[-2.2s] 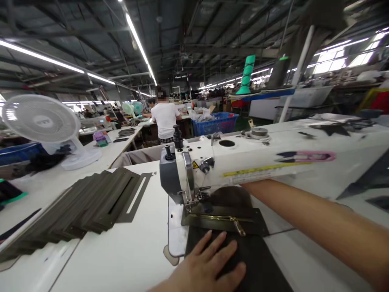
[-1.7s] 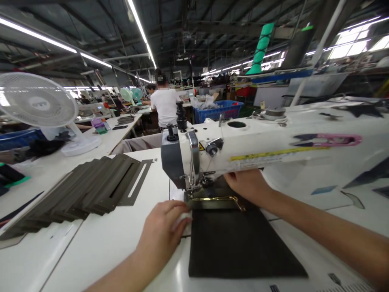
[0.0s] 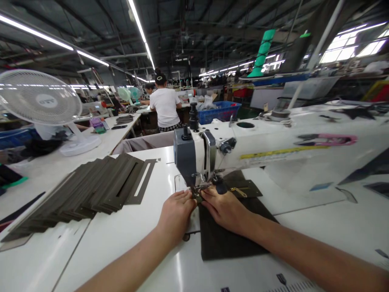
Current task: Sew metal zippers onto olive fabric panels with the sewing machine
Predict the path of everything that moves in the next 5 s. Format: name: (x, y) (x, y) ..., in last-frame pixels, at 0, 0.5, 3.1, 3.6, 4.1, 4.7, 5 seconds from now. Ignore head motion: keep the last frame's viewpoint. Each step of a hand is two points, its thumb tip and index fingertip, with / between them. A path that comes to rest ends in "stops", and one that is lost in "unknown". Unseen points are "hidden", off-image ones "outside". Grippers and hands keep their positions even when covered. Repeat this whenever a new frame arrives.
olive fabric panel with metal zipper: hidden hidden hidden hidden (291, 255) (258, 244) (258, 245)
left hand: (195, 200)/(198, 204) (191, 203)/(194, 196) unknown
right hand: (205, 200)/(200, 199) (202, 205)/(208, 185) unknown

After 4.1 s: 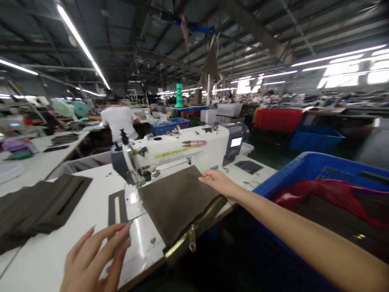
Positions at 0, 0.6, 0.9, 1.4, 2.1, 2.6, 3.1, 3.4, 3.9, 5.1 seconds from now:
olive fabric panel with metal zipper: (181, 204) (174, 210) (172, 209) (177, 202) (173, 215) (169, 219) (172, 212) (170, 216) (169, 217) (173, 210)
slotted olive zipper facing strip: (117, 213) (117, 213) (117, 213) (117, 213) (117, 213) (117, 213) (117, 213) (119, 237) (132, 252) (151, 230)
left hand: (119, 249)/(126, 232) (178, 229)/(179, 228) (170, 225)/(173, 228) (145, 203)/(148, 211) (156, 249)/(149, 203) (159, 250)/(149, 202) (147, 267)/(152, 252) outside/(113, 246) (121, 281)/(127, 247) (141, 220)/(149, 213)
right hand: (201, 178)/(204, 182) (193, 197)/(192, 197) (197, 204)/(188, 199) (178, 165)/(187, 166) (172, 185)/(174, 191) (164, 198)/(160, 189) (156, 216)/(150, 204) (155, 216)/(149, 206) (153, 211)/(146, 204) (154, 219)/(145, 207)

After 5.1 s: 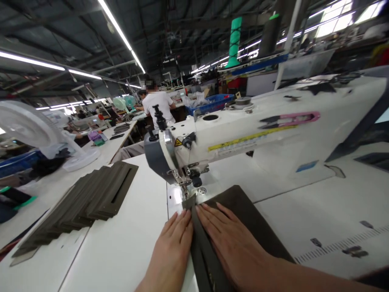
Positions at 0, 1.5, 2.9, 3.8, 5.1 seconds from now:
olive fabric panel with metal zipper: (237, 231) (222, 205) (223, 212) (223, 204) (214, 189)
slotted olive zipper facing strip: (202, 247) (202, 223) (198, 218) (199, 208) (197, 201)
left hand: (189, 237)/(198, 223) (184, 211)/(190, 205) (181, 212)/(190, 204) (190, 215)/(191, 213) (177, 210)/(184, 205)
right hand: (207, 238)/(193, 214) (204, 221)/(186, 203) (202, 262)/(200, 262) (199, 243)/(192, 242) (194, 195)/(191, 199)

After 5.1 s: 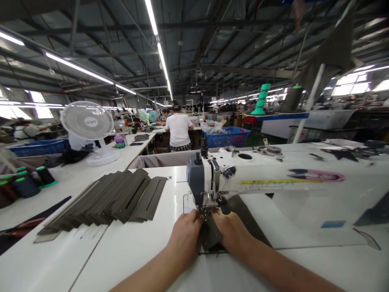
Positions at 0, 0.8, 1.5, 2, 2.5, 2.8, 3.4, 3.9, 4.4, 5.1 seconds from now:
olive fabric panel with metal zipper: (236, 221) (234, 218) (241, 220) (238, 220) (240, 223) (239, 220) (234, 211) stops
slotted olive zipper facing strip: (210, 229) (213, 224) (214, 219) (213, 227) (213, 226) (212, 223) (211, 216) (207, 219) stops
left hand: (196, 232)/(203, 228) (207, 246)/(213, 250) (207, 245)/(214, 247) (209, 256)/(211, 258) (207, 256)/(214, 249) (212, 246)/(214, 245) (207, 229)/(210, 228) (204, 227)/(208, 229) (204, 223)/(208, 225) (205, 221)/(206, 225)

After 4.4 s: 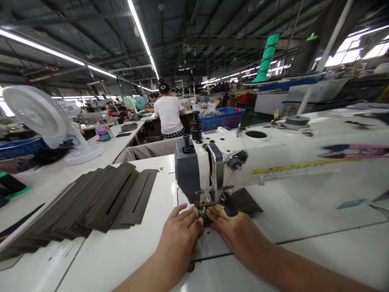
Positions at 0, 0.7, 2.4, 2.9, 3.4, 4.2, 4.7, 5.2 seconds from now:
olive fabric panel with metal zipper: (236, 203) (236, 202) (241, 255) (243, 245) (253, 260) (253, 248) stops
slotted olive zipper facing strip: (205, 217) (204, 214) (221, 253) (242, 223) (244, 226) (240, 207) (242, 205) (244, 203)
left hand: (202, 224)/(206, 225) (202, 221)/(205, 224) (202, 264)/outside outside (208, 243)/(212, 237) (199, 223)/(204, 223) (201, 227)/(206, 225) (203, 222)/(204, 222)
right hand: (215, 217)/(206, 221) (214, 216)/(207, 219) (233, 184)/(234, 188) unknown

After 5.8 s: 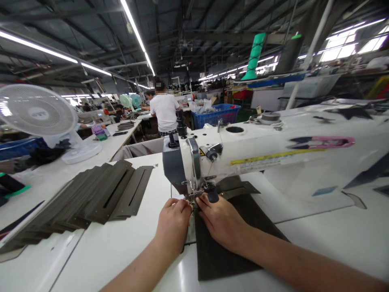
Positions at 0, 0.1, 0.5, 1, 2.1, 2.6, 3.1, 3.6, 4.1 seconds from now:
olive fabric panel with metal zipper: (232, 227) (232, 227) (231, 242) (208, 274) (230, 252) (236, 223) (234, 244) (232, 254) (231, 254)
slotted olive zipper facing strip: (228, 191) (228, 192) (222, 208) (226, 264) (217, 246) (210, 212) (208, 252) (201, 258) (205, 260)
left hand: (189, 209)/(192, 212) (188, 208)/(191, 212) (186, 229)/(194, 228) (198, 247)/(208, 245) (199, 225)/(206, 223) (190, 206)/(189, 209) (191, 247)/(203, 237) (190, 241)/(198, 235) (186, 229)/(193, 215)
right hand: (202, 211)/(194, 204) (201, 211)/(193, 204) (244, 218)/(233, 215) (235, 272)/outside outside (217, 259)/(216, 262) (219, 198)/(214, 192) (230, 193)/(230, 195) (207, 221)/(198, 209)

